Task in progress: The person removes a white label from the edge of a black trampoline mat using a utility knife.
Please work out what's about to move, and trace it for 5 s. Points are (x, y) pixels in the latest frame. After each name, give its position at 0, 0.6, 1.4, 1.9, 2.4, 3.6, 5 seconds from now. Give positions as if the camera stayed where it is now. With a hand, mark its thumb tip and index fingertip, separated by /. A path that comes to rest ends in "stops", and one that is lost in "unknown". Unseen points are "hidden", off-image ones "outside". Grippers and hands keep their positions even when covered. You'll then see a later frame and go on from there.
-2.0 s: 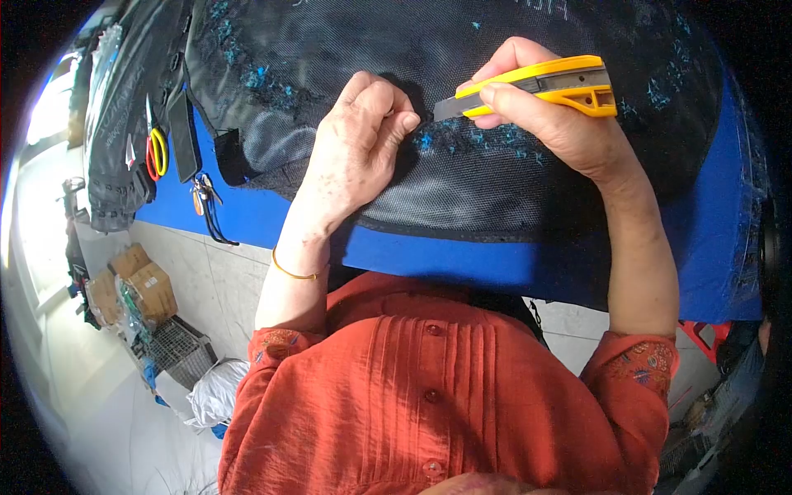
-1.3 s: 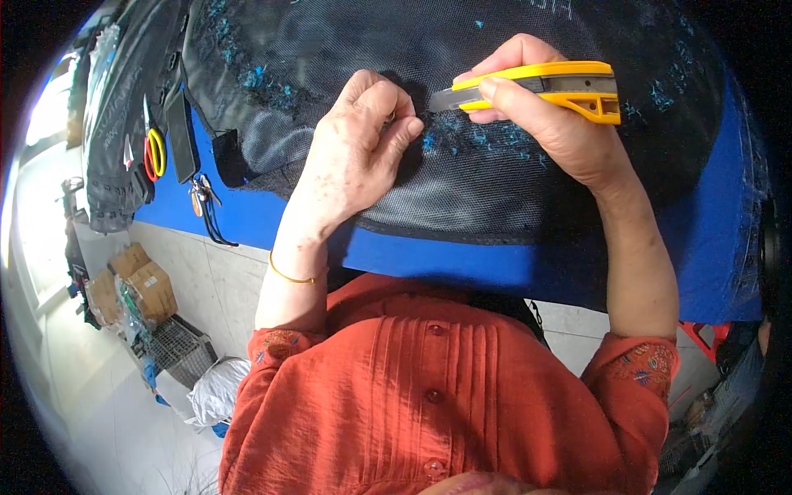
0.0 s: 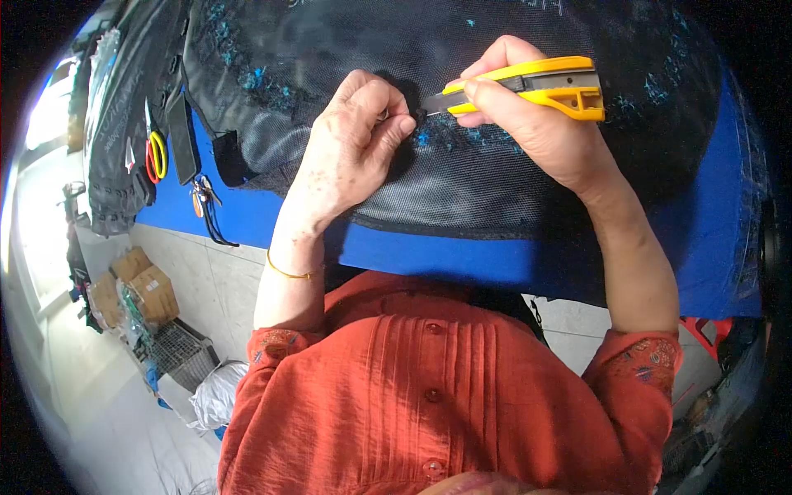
yellow utility knife: (530, 89) (533, 86) (527, 88) (528, 90) (528, 91) (533, 98) (510, 130)
left hand: (408, 120)/(399, 116) (408, 120)/(399, 116) (409, 119)/(400, 115) (408, 120)/(399, 115) (410, 123)/(395, 113) (395, 126)/(398, 117) (385, 126)/(390, 113)
right hand: (473, 85)/(465, 84) (476, 86)/(469, 88) (471, 87)/(471, 85) (473, 85)/(465, 85) (474, 94)/(470, 93) (477, 88)/(466, 85) (450, 118)/(457, 110)

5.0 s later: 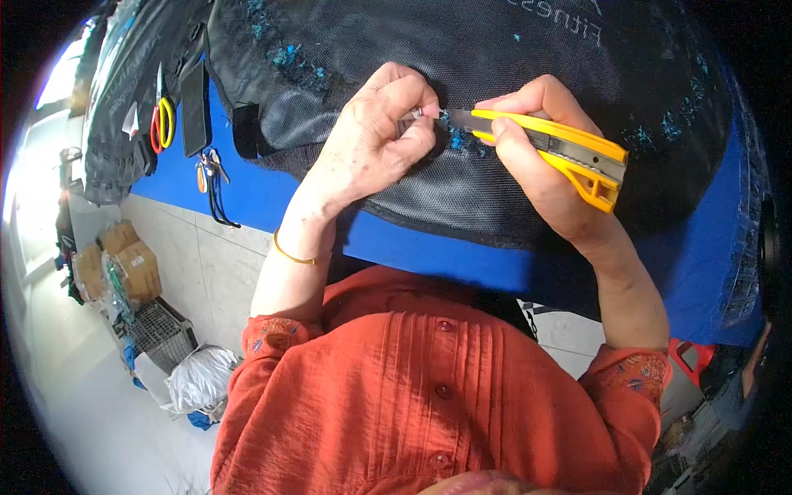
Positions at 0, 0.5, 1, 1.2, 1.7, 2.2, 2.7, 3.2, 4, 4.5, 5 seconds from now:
yellow utility knife: (551, 146) (563, 131) (555, 142) (553, 143) (549, 136) (555, 133) (559, 145) (543, 151) (552, 144) (547, 137) (551, 135)
white label: (412, 116) (408, 121) (404, 122) (410, 129) (411, 120) (424, 130) (404, 121) (401, 121) (403, 123) (430, 115) (428, 112)
left hand: (425, 123)/(432, 110) (423, 124)/(430, 111) (428, 124)/(428, 115) (449, 127)/(429, 122) (433, 129)/(439, 111) (442, 126)/(438, 114) (433, 124)/(421, 124) (431, 125)/(419, 125) (433, 128)/(421, 119) (437, 125)/(424, 117) (432, 126)/(418, 123)
right hand: (495, 125)/(504, 119) (513, 115)/(504, 115) (498, 119)/(501, 117) (498, 119)/(500, 118) (495, 117)/(499, 114) (501, 112)/(503, 111) (499, 116)/(502, 111) (489, 127)/(497, 115) (495, 118)/(497, 117) (492, 114)/(494, 112) (497, 108)/(499, 104)

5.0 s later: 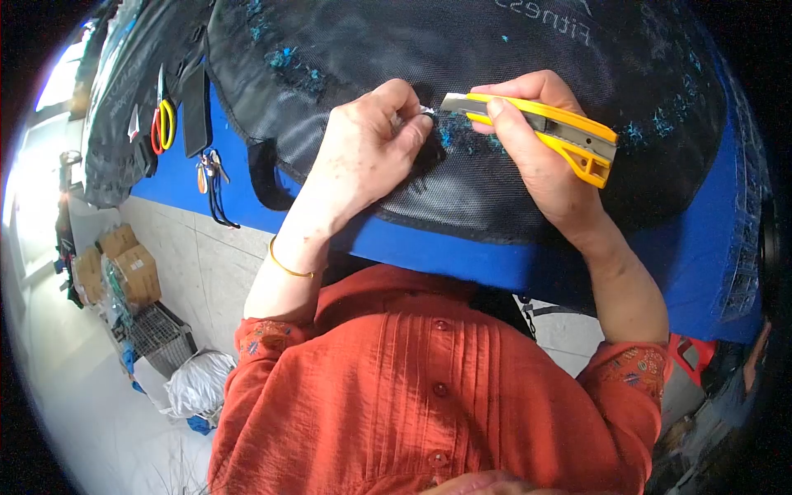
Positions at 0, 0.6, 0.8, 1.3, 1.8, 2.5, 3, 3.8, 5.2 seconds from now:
yellow utility knife: (544, 129) (537, 137) (533, 137) (531, 138) (533, 143) (550, 116) (548, 122) (527, 154) (528, 150)
left hand: (428, 123)/(415, 121) (428, 121)/(414, 122) (427, 122)/(415, 122) (424, 126)/(409, 125) (421, 125)/(408, 127) (448, 137)/(411, 126) (423, 126)/(405, 133) (422, 126)/(407, 142) (436, 117)/(406, 126)
right hand: (491, 104)/(493, 100) (483, 113)/(482, 101) (480, 116)/(479, 100) (477, 118)/(482, 108) (479, 124)/(489, 119) (506, 97)/(503, 96) (497, 100)/(501, 98) (471, 133)/(479, 123) (478, 140)/(486, 141)

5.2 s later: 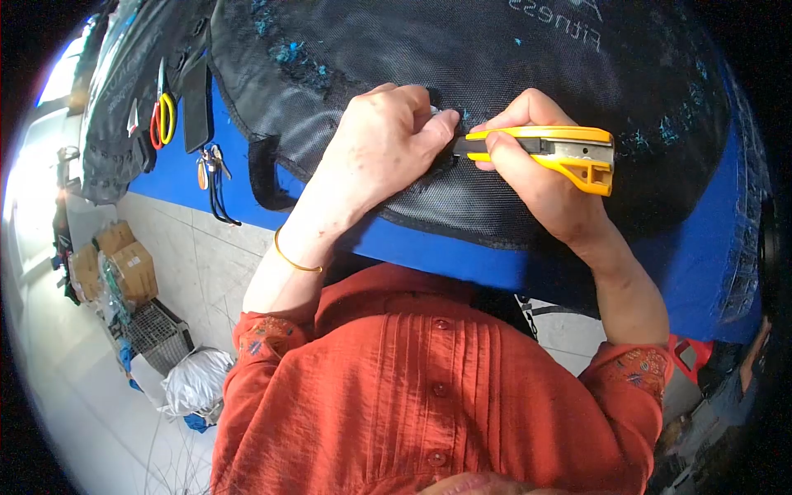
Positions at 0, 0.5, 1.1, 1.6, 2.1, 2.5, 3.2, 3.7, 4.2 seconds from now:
yellow utility knife: (542, 151) (556, 145) (533, 151) (517, 178) (530, 169) (535, 121) (543, 132) (542, 143) (529, 151)
left hand: (449, 115)/(417, 123) (430, 119)/(419, 136) (429, 119)/(423, 132) (434, 114)/(425, 131) (435, 123)/(429, 136) (431, 130)/(416, 133) (430, 124)/(421, 118) (429, 121)/(419, 130) (430, 122)/(419, 129)
right hand: (492, 140)/(500, 141) (505, 122)/(506, 110) (480, 128)/(485, 107) (478, 151)/(488, 137) (483, 146)/(493, 139) (480, 109)/(474, 112) (493, 107)/(482, 100) (489, 122)/(484, 110) (480, 132)/(479, 113)

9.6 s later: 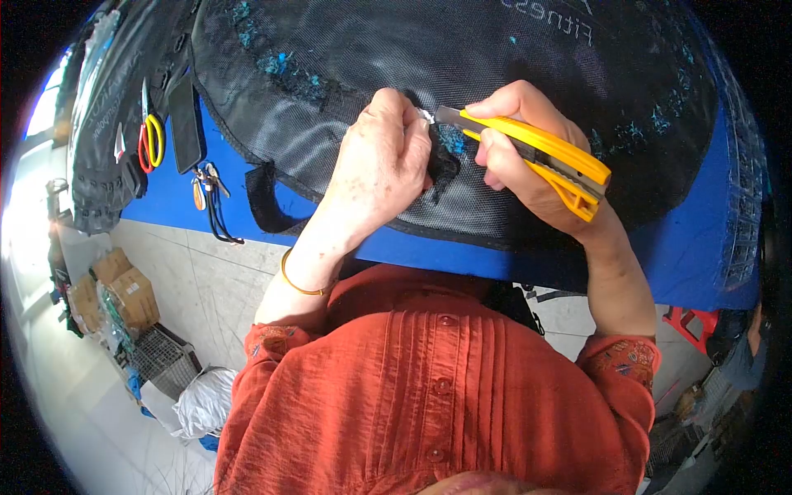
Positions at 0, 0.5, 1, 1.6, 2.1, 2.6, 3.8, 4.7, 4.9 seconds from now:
yellow utility knife: (535, 153) (541, 157) (543, 148) (538, 137) (536, 136) (539, 142) (532, 135) stops
white label: (426, 116) (426, 119) (423, 120) (425, 120) (424, 120) (421, 119) (419, 120) (399, 131) (393, 141)
left hand: (425, 120)/(413, 124) (420, 124)/(410, 125) (421, 124)/(412, 128) (424, 125)/(413, 127) (421, 124)/(412, 127) (417, 123)/(410, 129) (417, 132)/(406, 134) (410, 137)/(389, 123) (394, 156)/(358, 119)
right hand: (490, 141)/(487, 122) (494, 145)/(489, 127) (491, 140)/(486, 119) (490, 128)/(471, 111) (488, 132)/(477, 119) (494, 131)/(480, 118) (488, 130)/(477, 114) (491, 127)/(478, 116) (490, 118)/(476, 110)

